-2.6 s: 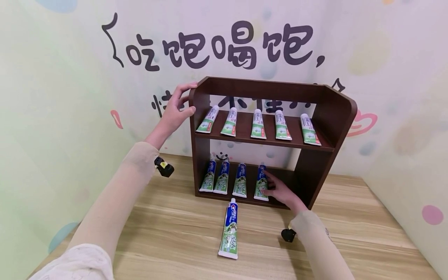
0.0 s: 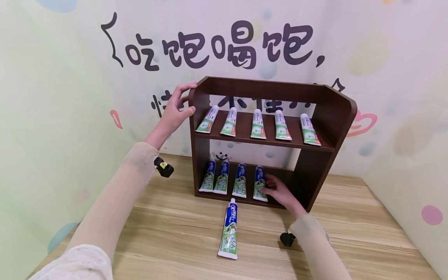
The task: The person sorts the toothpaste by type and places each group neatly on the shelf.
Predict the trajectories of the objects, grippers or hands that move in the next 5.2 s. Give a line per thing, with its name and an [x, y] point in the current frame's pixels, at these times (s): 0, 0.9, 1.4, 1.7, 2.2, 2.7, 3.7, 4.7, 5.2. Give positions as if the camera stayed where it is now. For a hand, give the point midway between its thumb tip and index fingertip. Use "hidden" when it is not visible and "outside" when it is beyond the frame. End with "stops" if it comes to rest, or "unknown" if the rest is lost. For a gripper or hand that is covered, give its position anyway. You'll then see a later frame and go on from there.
blue and green toothpaste tube: [230, 229] [230, 229] [230, 229] [230, 229] [230, 229] [227, 229] [231, 230] [243, 212] [251, 202]
right hand: [262, 182] [248, 181] [237, 198] [233, 205] [230, 211] [224, 213] [223, 218] [237, 200] [247, 190]

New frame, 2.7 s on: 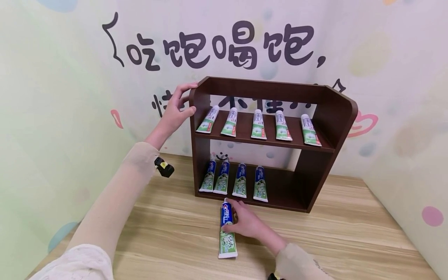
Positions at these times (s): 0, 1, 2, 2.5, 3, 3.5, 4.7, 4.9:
blue and green toothpaste tube: [227, 229] [232, 230] [243, 213] [252, 202] [266, 190] [277, 179] [282, 182] [282, 184]
right hand: [224, 213] [224, 218] [238, 200] [248, 190] [264, 178] [276, 170] [281, 173] [280, 176]

